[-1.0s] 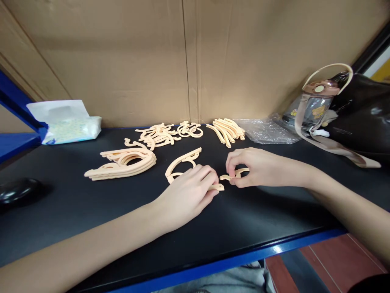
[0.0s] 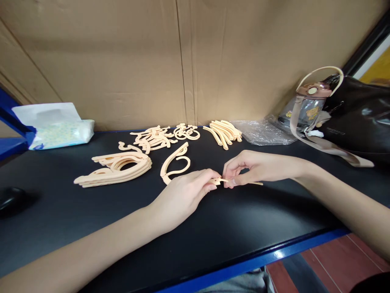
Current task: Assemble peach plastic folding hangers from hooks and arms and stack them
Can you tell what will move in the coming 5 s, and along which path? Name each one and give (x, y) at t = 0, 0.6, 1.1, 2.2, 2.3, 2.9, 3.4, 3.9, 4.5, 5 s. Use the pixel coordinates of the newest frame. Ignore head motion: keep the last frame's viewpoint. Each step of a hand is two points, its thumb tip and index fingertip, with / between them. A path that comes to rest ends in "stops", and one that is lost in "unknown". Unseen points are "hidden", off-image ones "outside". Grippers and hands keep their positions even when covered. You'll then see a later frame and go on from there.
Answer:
peach plastic folding hanger: (174, 168) (175, 169) (174, 169) (171, 171) (173, 170) (172, 170) (172, 170) (174, 171) (174, 170) (184, 168)
thin peach plastic hanger extension arm: (241, 182) (245, 190) (243, 184) (226, 176) (228, 173) (236, 184) (236, 179) (238, 183) (230, 178) (238, 174)
left hand: (215, 184)/(222, 185) (215, 187)/(220, 188) (215, 181)/(219, 181) (213, 181)/(211, 182) (214, 181)/(214, 179) (212, 178)/(217, 175) (213, 178)/(218, 173) (211, 182)/(214, 186) (215, 183)/(215, 184) (211, 186)/(210, 185)
right hand: (231, 186)/(229, 190) (232, 192)/(233, 198) (231, 185)/(226, 189) (217, 175)/(219, 183) (219, 176)/(221, 182) (224, 182)/(217, 175) (229, 179)/(216, 174) (230, 191)/(216, 185) (227, 186)/(226, 184) (239, 178)/(232, 184)

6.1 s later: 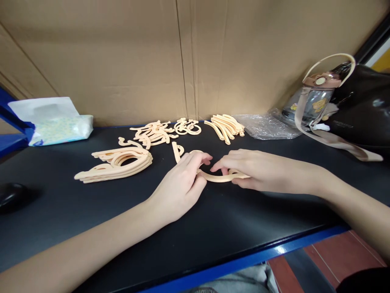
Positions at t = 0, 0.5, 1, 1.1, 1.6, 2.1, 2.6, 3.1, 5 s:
peach plastic folding hanger: (206, 174) (230, 187) (223, 184) (220, 182) (215, 175) (213, 169) (212, 169) (208, 162) (114, 156)
thin peach plastic hanger extension arm: (214, 177) (206, 181) (208, 182) (208, 184) (208, 180) (207, 174) (207, 175) (201, 168) hidden
left hand: (200, 173)/(212, 164) (191, 178)/(209, 157) (203, 192)/(218, 163) (206, 195)/(217, 166) (209, 189)/(216, 156) (208, 180)/(213, 154) (207, 182)/(214, 154) (202, 172)/(205, 144) (112, 164)/(115, 145)
right hand: (234, 179)/(214, 176) (228, 160)/(220, 154) (228, 187)/(215, 171) (229, 194)/(211, 173) (225, 184)/(217, 174) (213, 179)/(216, 180) (213, 180)/(219, 181) (219, 177)/(210, 136) (218, 179)/(211, 146)

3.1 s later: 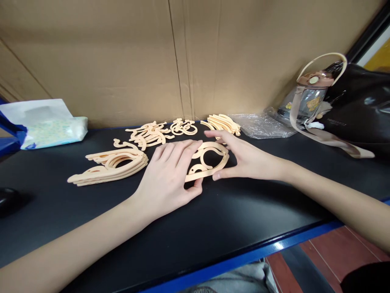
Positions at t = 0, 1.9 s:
peach plastic folding hanger: (203, 162) (108, 158)
left hand: (197, 173)/(200, 144) (106, 167)/(110, 147)
right hand: (214, 177)/(204, 136) (213, 179)/(206, 146)

